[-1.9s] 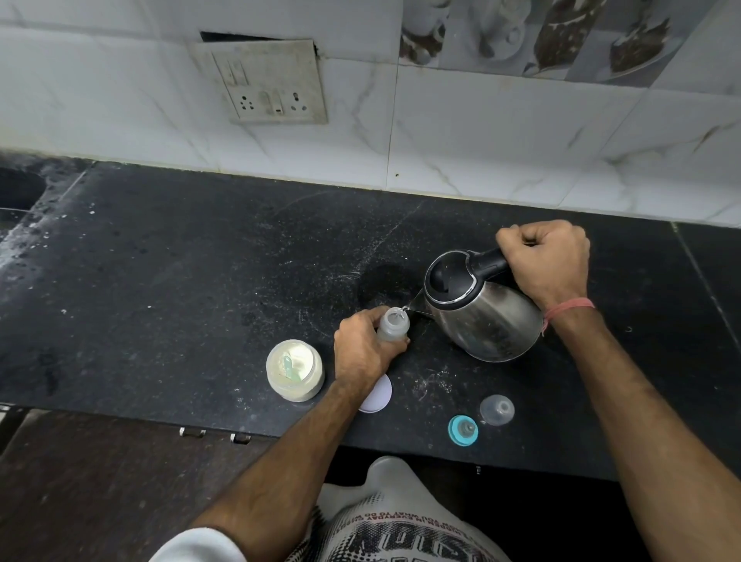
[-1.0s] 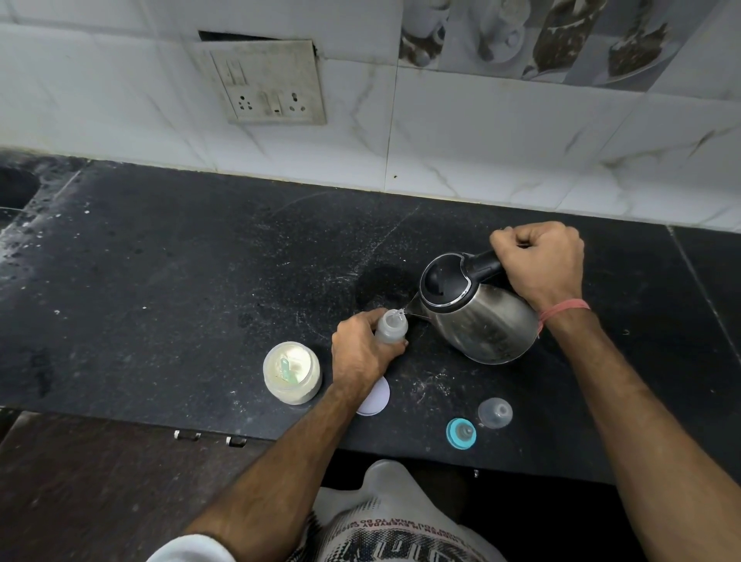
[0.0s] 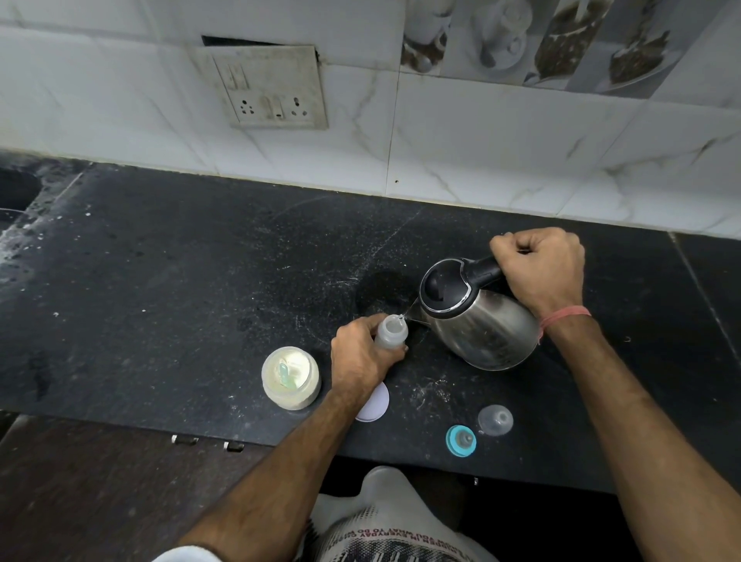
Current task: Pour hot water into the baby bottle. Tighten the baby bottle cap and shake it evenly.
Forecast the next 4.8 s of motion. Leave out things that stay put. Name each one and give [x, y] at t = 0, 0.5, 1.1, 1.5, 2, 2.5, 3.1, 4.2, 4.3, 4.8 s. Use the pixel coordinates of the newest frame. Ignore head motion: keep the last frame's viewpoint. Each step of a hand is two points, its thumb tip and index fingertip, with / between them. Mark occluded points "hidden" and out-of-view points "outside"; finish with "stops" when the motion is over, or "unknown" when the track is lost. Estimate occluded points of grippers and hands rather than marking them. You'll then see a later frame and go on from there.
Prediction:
translucent baby bottle: [390, 335] [391, 335] [390, 335] [391, 337] [399, 343] [413, 352] [423, 375] [417, 381] stops
teal screw ring with nipple: [461, 440] [461, 440] [461, 440] [461, 440] [461, 440] [461, 440] [462, 441] [429, 364] stops
left hand: [407, 345]/[397, 320] [409, 347]/[398, 318] [412, 350]/[396, 320] [414, 353]/[399, 326] [417, 362]/[404, 333] [431, 368]/[421, 345] [439, 396]/[430, 365] [435, 382]/[428, 358] [435, 383]/[429, 357] [430, 381]/[424, 353]
right hand: [505, 235]/[521, 273] [507, 237]/[520, 274] [522, 237]/[530, 275] [537, 253]/[543, 288] [546, 272]/[542, 291] [586, 270]/[613, 262] [457, 454]/[458, 418] [415, 379]/[424, 348] [412, 381]/[428, 352] [417, 378]/[450, 393]

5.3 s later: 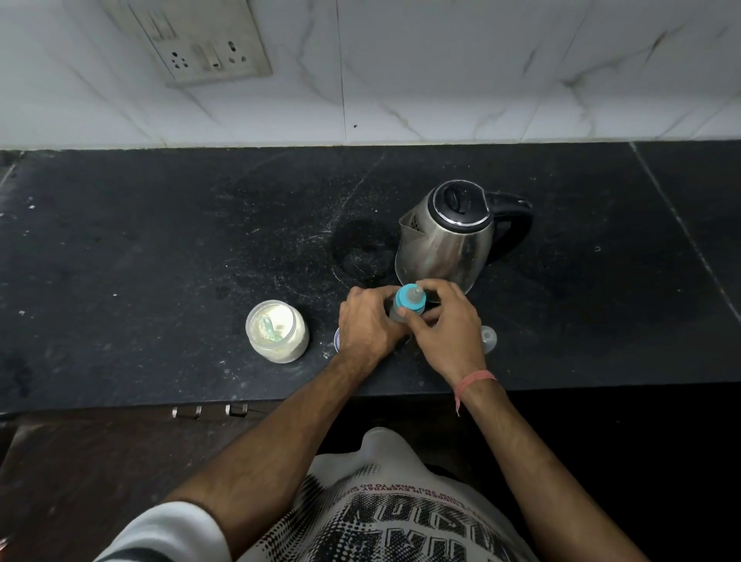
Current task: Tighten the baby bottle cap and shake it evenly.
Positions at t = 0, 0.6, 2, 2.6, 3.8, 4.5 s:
left hand: [414, 310]/[403, 288] [422, 318]/[406, 298] stops
right hand: [400, 310]/[416, 282] [427, 319]/[394, 289] [409, 313]/[404, 281] [406, 313]/[406, 286] [396, 309]/[402, 285] [414, 321]/[415, 288]

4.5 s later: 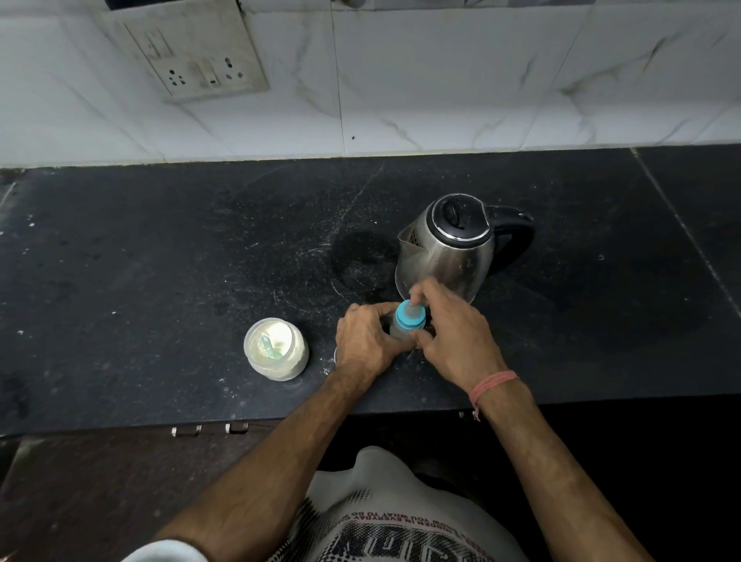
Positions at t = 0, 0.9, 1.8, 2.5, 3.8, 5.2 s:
translucent baby bottle: [403, 329] [403, 332] [403, 333] [405, 335] [399, 335] [458, 335]
teal screw ring with nipple: [410, 314] [411, 314] [411, 317] [409, 318] [409, 321] [505, 317]
clear dome bottle cap: [495, 351] [495, 351] [495, 351] [482, 347] [408, 315] [527, 310]
left hand: [422, 335]/[409, 305] [410, 334]/[411, 304] [411, 343]/[412, 315] [415, 351]/[406, 308] [409, 341]/[408, 310] [421, 403]/[399, 353]
right hand: [415, 338]/[415, 304] [393, 318]/[422, 307] [391, 315]/[426, 325] [454, 352]/[478, 335] [403, 329]/[399, 293] [466, 332]/[515, 285]

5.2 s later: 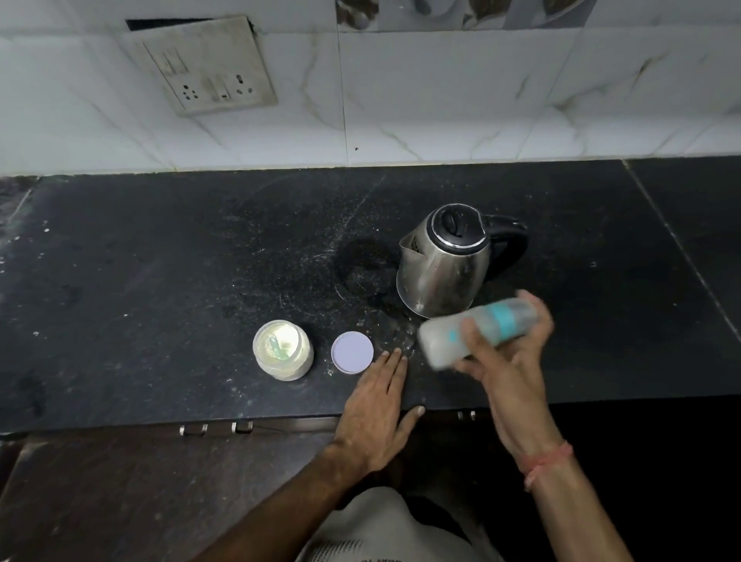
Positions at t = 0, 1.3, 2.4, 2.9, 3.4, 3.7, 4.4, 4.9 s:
translucent baby bottle: [456, 337] [438, 367] [454, 365] [446, 386] [438, 389] [443, 371] [458, 349] [445, 389]
teal screw ring with nipple: [500, 321] [462, 333] [486, 332] [465, 344] [459, 347] [470, 335] [494, 319] [459, 347]
clear dome bottle cap: [520, 314] [475, 319] [504, 320] [474, 327] [470, 330] [482, 321] [508, 309] [467, 329]
left hand: [421, 404]/[400, 356] [444, 410]/[402, 348] stops
right hand: [463, 334]/[509, 290] [448, 349]/[477, 298] [461, 362]/[488, 300] [462, 366]/[483, 303] [452, 374]/[471, 312] [458, 366]/[476, 309] [475, 345]/[493, 296] [456, 364]/[469, 308]

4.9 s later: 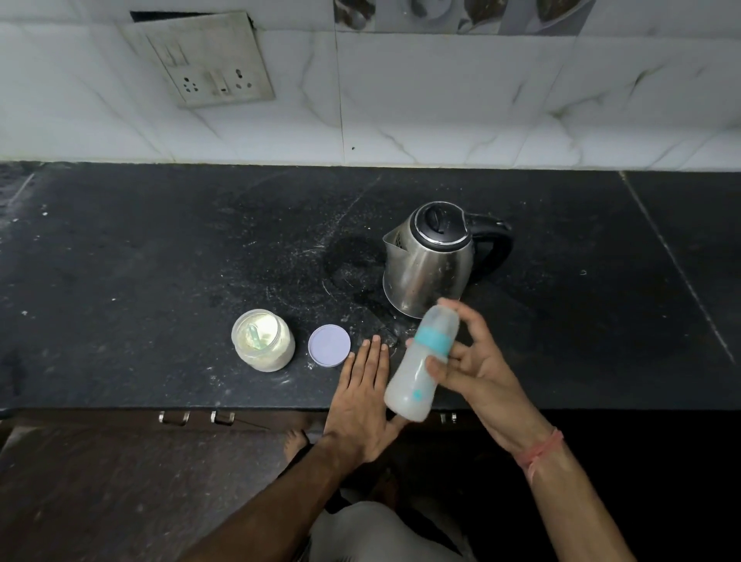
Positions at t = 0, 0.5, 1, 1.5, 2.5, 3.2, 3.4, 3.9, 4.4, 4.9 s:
translucent baby bottle: [417, 381] [428, 349] [436, 345] [450, 331] [441, 323] [444, 339] [441, 343] [427, 351] [414, 389] [432, 361]
teal screw ring with nipple: [433, 341] [461, 321] [475, 321] [490, 307] [482, 311] [491, 327] [485, 325] [465, 334] [434, 353] [470, 340]
clear dome bottle cap: [441, 322] [477, 306] [491, 311] [509, 298] [495, 307] [508, 323] [502, 318] [482, 327] [444, 336] [488, 332]
right hand: [429, 357]/[445, 302] [449, 332]/[483, 290] [454, 332]/[483, 294] [468, 322]/[493, 279] [464, 317]/[471, 292] [459, 335]/[492, 298] [455, 334]/[489, 297] [436, 342]/[470, 302] [424, 366]/[448, 313] [446, 352]/[475, 311]

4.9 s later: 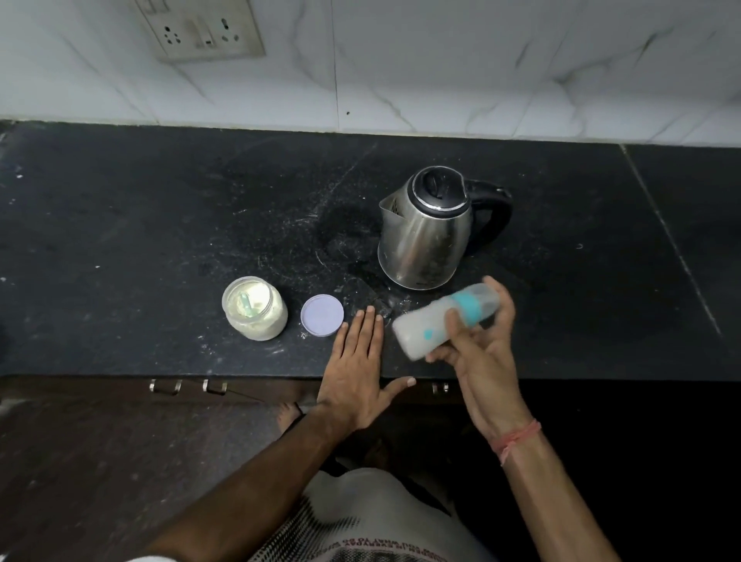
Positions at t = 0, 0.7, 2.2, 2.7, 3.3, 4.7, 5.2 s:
translucent baby bottle: [427, 328] [441, 319] [429, 366] [418, 346] [435, 321] [444, 321] [426, 328]
teal screw ring with nipple: [467, 307] [479, 297] [441, 328] [438, 307] [477, 302] [477, 288] [465, 302]
clear dome bottle cap: [485, 299] [497, 288] [449, 308] [446, 289] [490, 299] [489, 278] [479, 294]
right hand: [443, 319]/[473, 279] [454, 312]/[481, 268] [435, 336]/[445, 286] [425, 313]/[441, 269] [453, 298]/[465, 284] [461, 294]/[477, 263] [446, 306]/[461, 275]

